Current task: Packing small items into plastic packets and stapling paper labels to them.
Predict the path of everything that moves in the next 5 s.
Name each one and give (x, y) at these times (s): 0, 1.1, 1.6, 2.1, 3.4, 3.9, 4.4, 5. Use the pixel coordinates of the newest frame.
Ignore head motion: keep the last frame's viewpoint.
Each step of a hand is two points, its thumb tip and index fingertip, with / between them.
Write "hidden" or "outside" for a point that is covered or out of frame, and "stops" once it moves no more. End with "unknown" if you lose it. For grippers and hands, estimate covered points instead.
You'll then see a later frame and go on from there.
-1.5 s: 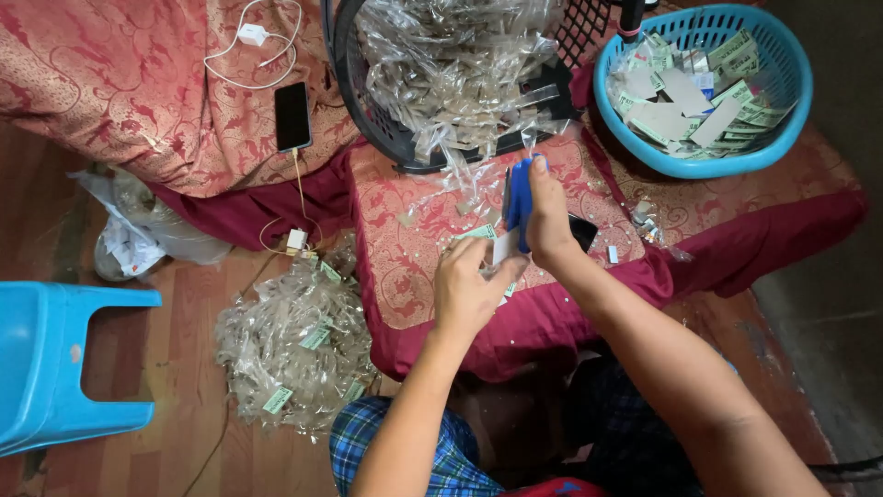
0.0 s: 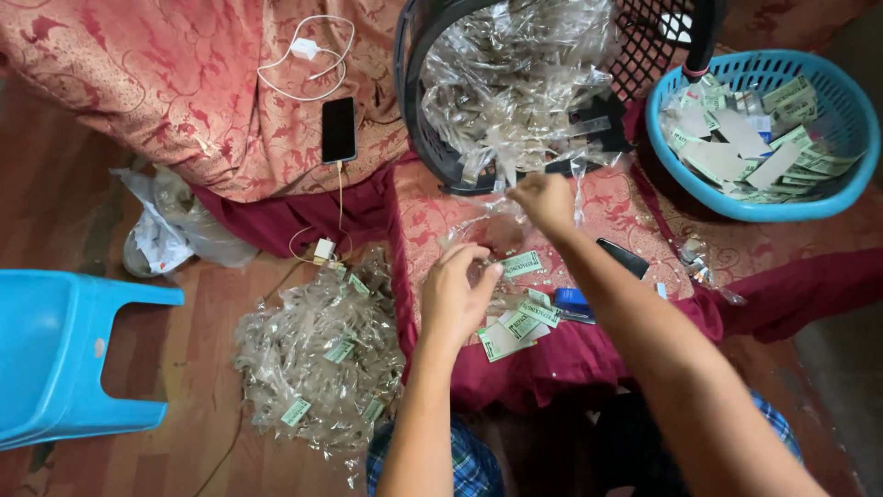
small bunch of clear plastic packets: (483, 228) (494, 244) (542, 306) (548, 263) (462, 247) (468, 244) (508, 257) (569, 273)
left hand: (497, 269)/(488, 256) (511, 241)/(506, 221) (550, 280)/(513, 209) (547, 269)/(516, 216) (461, 229)/(469, 232) (462, 228)/(471, 230) (524, 254)/(530, 251) (570, 277)/(574, 278)
right hand: (507, 197)/(511, 192) (518, 284)/(520, 268) (543, 266)/(544, 258) (587, 206)/(569, 232) (546, 210)/(541, 214) (507, 203)/(516, 206) (522, 234)/(510, 237) (582, 190)/(583, 196)

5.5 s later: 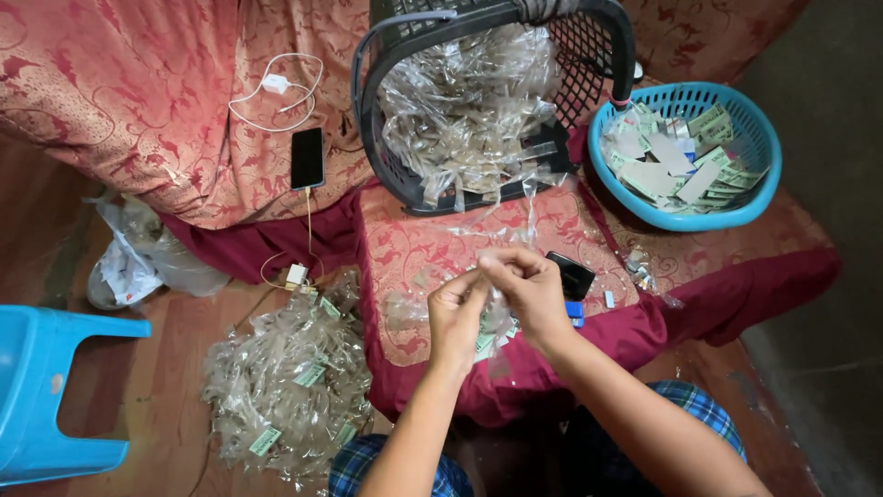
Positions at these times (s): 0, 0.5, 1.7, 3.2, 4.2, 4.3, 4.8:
small bunch of clear plastic packets: (493, 297) (496, 288) (508, 275) (475, 279) (454, 280) (466, 281) (518, 313)
left hand: (493, 269)/(501, 264) (495, 269)/(504, 264) (508, 286)/(508, 294) (481, 269)/(487, 274) (455, 262)/(455, 267) (467, 268)/(471, 273) (532, 307)/(532, 304)
right hand: (479, 262)/(481, 253) (489, 259)/(489, 261) (523, 188)/(492, 224) (483, 252)/(483, 256) (473, 287)/(469, 277) (482, 292)/(476, 278) (503, 245)/(502, 247)

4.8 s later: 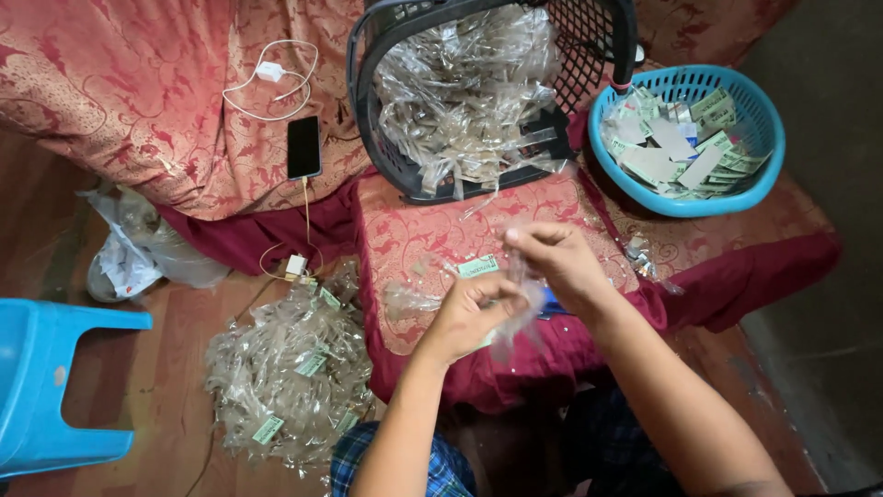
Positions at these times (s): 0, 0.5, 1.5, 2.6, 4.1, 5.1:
blue stapler: (552, 301) (552, 301) (552, 301) (552, 301) (550, 243) (530, 233)
bundle of clear packets with paper label: (411, 301) (411, 301) (426, 300) (482, 265) (479, 273) (503, 287)
small bunch of clear plastic packets: (519, 304) (490, 283) (585, 230) (500, 297) (483, 288) (506, 298)
left hand: (532, 297)/(533, 294) (484, 257)/(494, 254) (497, 313)/(495, 276) (490, 262)/(473, 240) (478, 265)/(469, 286) (501, 277)/(499, 286)
right hand: (503, 235)/(501, 237) (480, 256)/(481, 241) (600, 176)/(597, 178) (484, 255)/(528, 189) (528, 257)/(531, 250) (528, 195)/(518, 231)

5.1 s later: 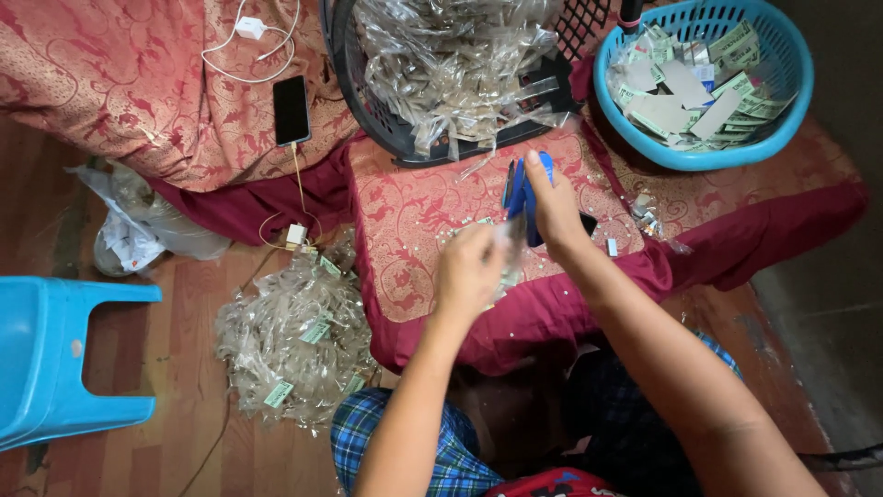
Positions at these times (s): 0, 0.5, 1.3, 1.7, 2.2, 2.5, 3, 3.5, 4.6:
blue stapler: (527, 193) (525, 255) (554, 246) stops
bundle of clear packets with paper label: (502, 251) (412, 219) (449, 267) stops
small bunch of clear plastic packets: (505, 262) (412, 229) (438, 272) stops
small bunch of clear plastic packets: hidden hidden hidden (416, 211) (477, 230) (487, 228) (424, 210) (390, 213) (467, 230)
large clump of clear plastic packets: hidden hidden hidden hidden (489, 19) (509, 11) (515, 86) (510, 141) (495, 131)
left hand: (499, 241)/(497, 250) (407, 222)/(412, 234) (440, 212)/(441, 204) (453, 221)/(463, 209) (497, 238)/(506, 234) (508, 242)/(512, 234) (463, 215)/(474, 215) (414, 213)/(413, 187) (474, 216)/(481, 208)
right hand: (527, 151)/(517, 191) (524, 269)/(521, 241) (458, 104)/(460, 97) (414, 161)/(409, 167) (458, 51)/outside outside (518, 117)/(516, 114) (547, 151)/(549, 125) (480, 238)/(489, 233)

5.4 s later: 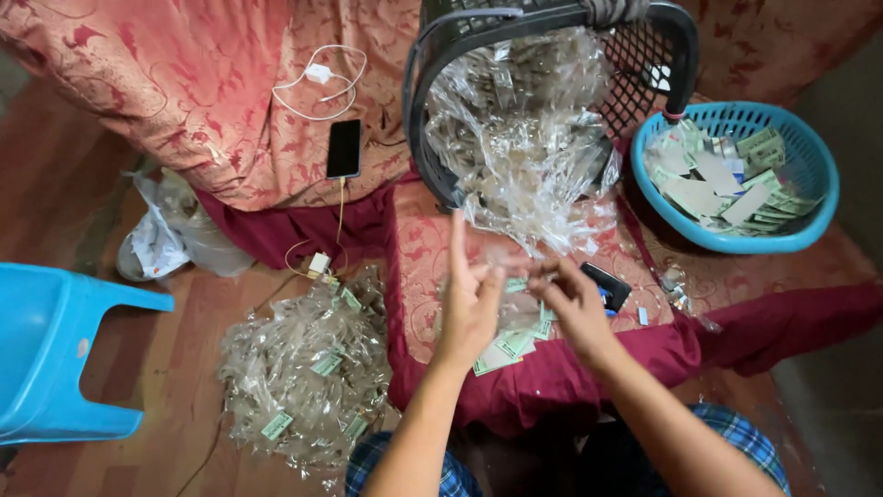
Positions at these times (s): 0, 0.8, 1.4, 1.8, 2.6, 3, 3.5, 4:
small bunch of clear plastic packets: (499, 273) (529, 290) (533, 289) (529, 288) (507, 276) (499, 275) (514, 288) (524, 265)
left hand: (499, 266)/(455, 210) (537, 289)/(478, 225) (532, 297)/(488, 226) (538, 290)/(513, 235) (512, 273)/(516, 276) (501, 271)/(507, 271) (530, 275)/(532, 271) (536, 277)/(537, 279)
right hand: (527, 282)/(527, 274) (536, 273)/(531, 267) (536, 276)/(541, 267) (532, 281)/(539, 269) (569, 201)/(590, 209) (569, 164)/(580, 170) (494, 297)/(500, 296) (531, 247)/(530, 231)

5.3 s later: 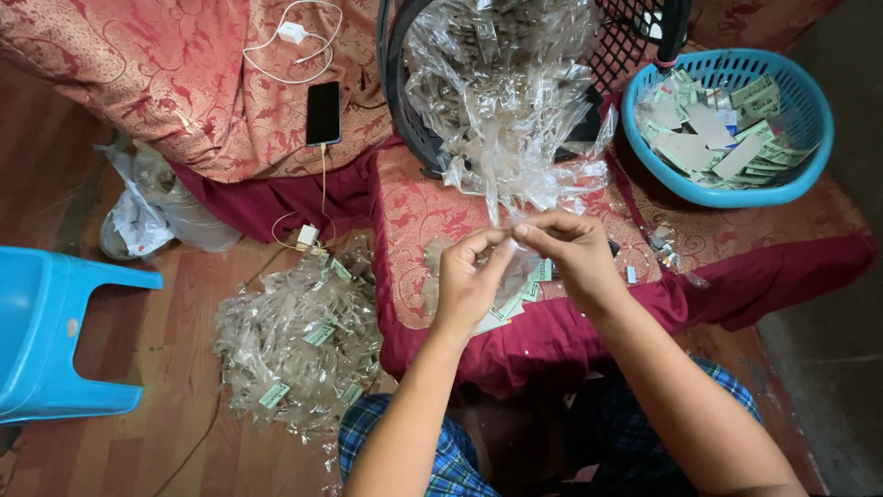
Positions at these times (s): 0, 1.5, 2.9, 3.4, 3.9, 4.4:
small bunch of clear plastic packets: (513, 262) (514, 251) (538, 253) (522, 254) (527, 266) (533, 254)
left hand: (515, 243)/(524, 237) (504, 233)/(518, 242) (541, 266)/(538, 270) (520, 235)/(525, 243) (526, 238)/(534, 241) (532, 239)/(544, 242)
right hand: (506, 231)/(508, 224) (510, 222)/(510, 223) (583, 190)/(562, 202) (595, 188)/(589, 185) (512, 232)/(515, 226) (529, 229)/(522, 226)

